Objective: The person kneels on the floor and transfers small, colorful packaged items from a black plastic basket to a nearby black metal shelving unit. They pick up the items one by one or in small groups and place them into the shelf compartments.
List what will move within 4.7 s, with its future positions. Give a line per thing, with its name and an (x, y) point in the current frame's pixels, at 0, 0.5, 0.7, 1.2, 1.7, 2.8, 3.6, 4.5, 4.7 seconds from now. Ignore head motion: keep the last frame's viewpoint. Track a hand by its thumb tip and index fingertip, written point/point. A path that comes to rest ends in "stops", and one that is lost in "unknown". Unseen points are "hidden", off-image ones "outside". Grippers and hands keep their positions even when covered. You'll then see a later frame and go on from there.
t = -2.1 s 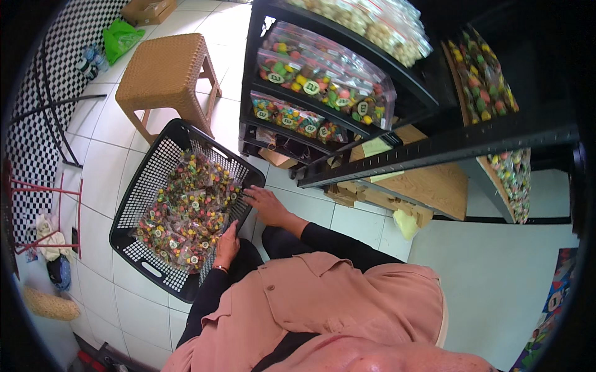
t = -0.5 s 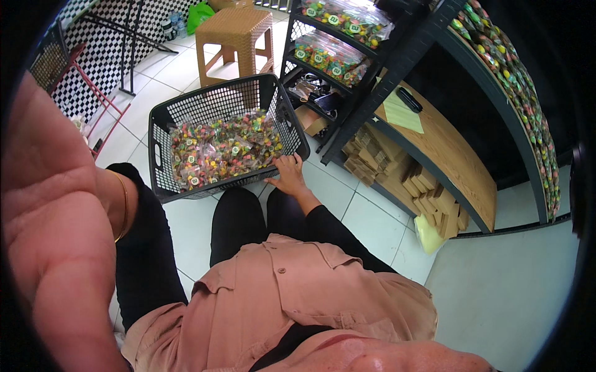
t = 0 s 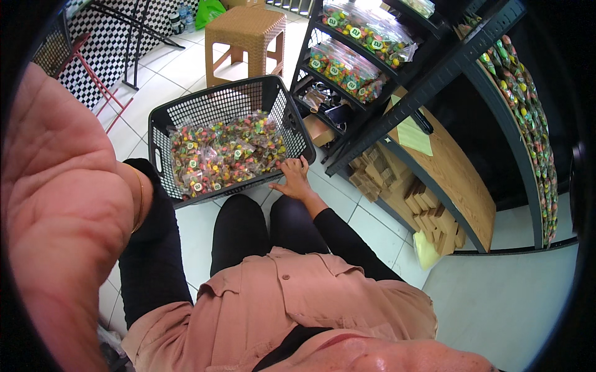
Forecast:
black plastic basket of candy packets: (229, 143) (221, 138) (225, 137) (215, 137) (215, 142) (214, 143) (218, 140) stops
black smartphone: (339, 113) (339, 113) (339, 113) (339, 113) (341, 110) (342, 183) (397, 200) (402, 194) (397, 192)
right hand: (269, 187)/(279, 168) (266, 168)/(272, 149) (266, 161)/(274, 145) (266, 147)/(270, 136) (330, 112)/(349, 118) (329, 198)/(353, 187) (386, 206)/(403, 206) (397, 206)/(409, 204) (372, 212)/(382, 209)

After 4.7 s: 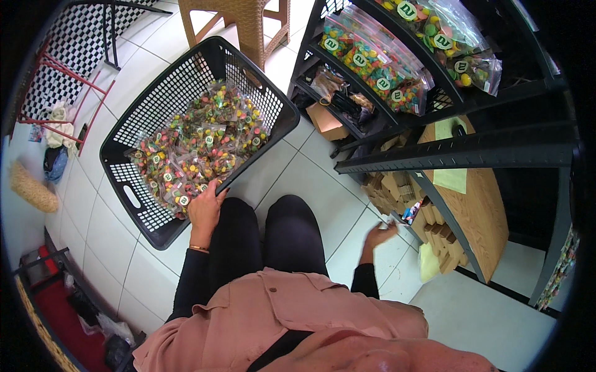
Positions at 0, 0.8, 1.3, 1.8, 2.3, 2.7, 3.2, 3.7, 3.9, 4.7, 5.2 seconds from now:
black padlock with silver shackle: hidden hidden hidden hidden (354, 110) (347, 103) (262, 158) (248, 154) (248, 154) (253, 154) (255, 155)
small brown cardboard box: (327, 121) (327, 121) (327, 121) (327, 121) (327, 121) (327, 121) (327, 121) (328, 125) (332, 132) (337, 126) (329, 119)
left hand: (226, 190)/(215, 182) (229, 185)/(216, 180) (230, 185)/(217, 179) (231, 186)/(218, 179) (231, 188)/(219, 179) (232, 184)/(221, 170) (264, 170)/(262, 156) (255, 161)/(251, 152) (256, 162)/(250, 153) (259, 163)/(254, 154) (264, 164)/(258, 156)
right hand: (380, 220)/(391, 218) (324, 106)/(331, 97) (330, 96)/(334, 95) (341, 83)/(344, 81) (359, 87)/(364, 85) (346, 114)/(347, 109) (285, 142)/(277, 143) (334, 141)/(334, 140) (328, 150)/(327, 148) (328, 134)/(333, 129) (298, 151)/(298, 145)

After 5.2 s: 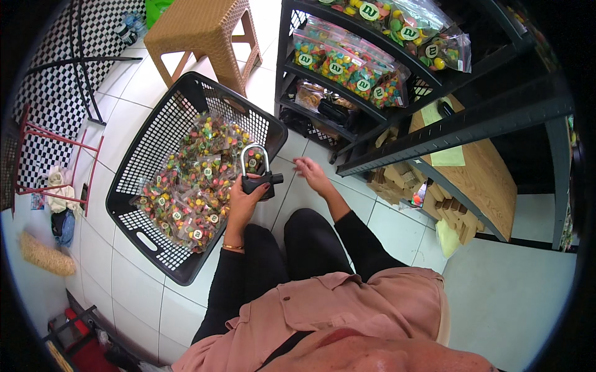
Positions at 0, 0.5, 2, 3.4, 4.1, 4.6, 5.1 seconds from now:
black padlock with silver shackle: (257, 179) (302, 178) (323, 138) hidden hidden hidden hidden
small black case: (334, 111) (334, 111) (334, 111) (334, 111) (352, 108) hidden hidden
left hand: (268, 185)/(260, 179) (288, 172)/(281, 163) (256, 187)/(251, 177) stops
right hand: (298, 164)/(296, 158) (309, 181)/(304, 174) (328, 134)/(334, 144) (322, 133)/(323, 128) (360, 104)/(357, 103) (331, 96)/(338, 88) (329, 98)/(332, 89)

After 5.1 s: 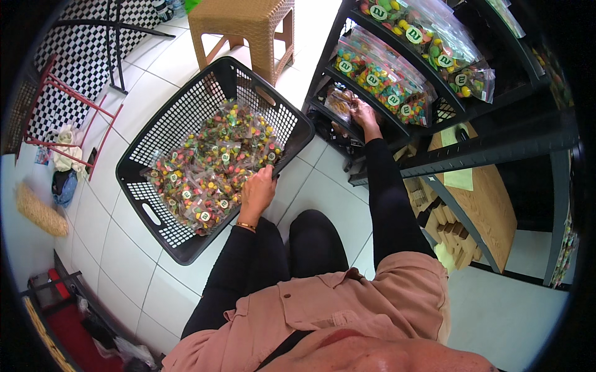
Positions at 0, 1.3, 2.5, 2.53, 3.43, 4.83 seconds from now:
black plastic basket of candy packets: (212, 160) (211, 161) hidden hidden (208, 165) (211, 173)
small black case: hidden (358, 123) (333, 101) stops
clear bag of brown items: (341, 102) (337, 102) (357, 114) (358, 115) stops
right hand: (347, 108)/(351, 100) (353, 128)/(364, 120) (365, 124)/(372, 116) (366, 124)/(372, 116) (320, 185)/(325, 169) (328, 177)/(341, 156)

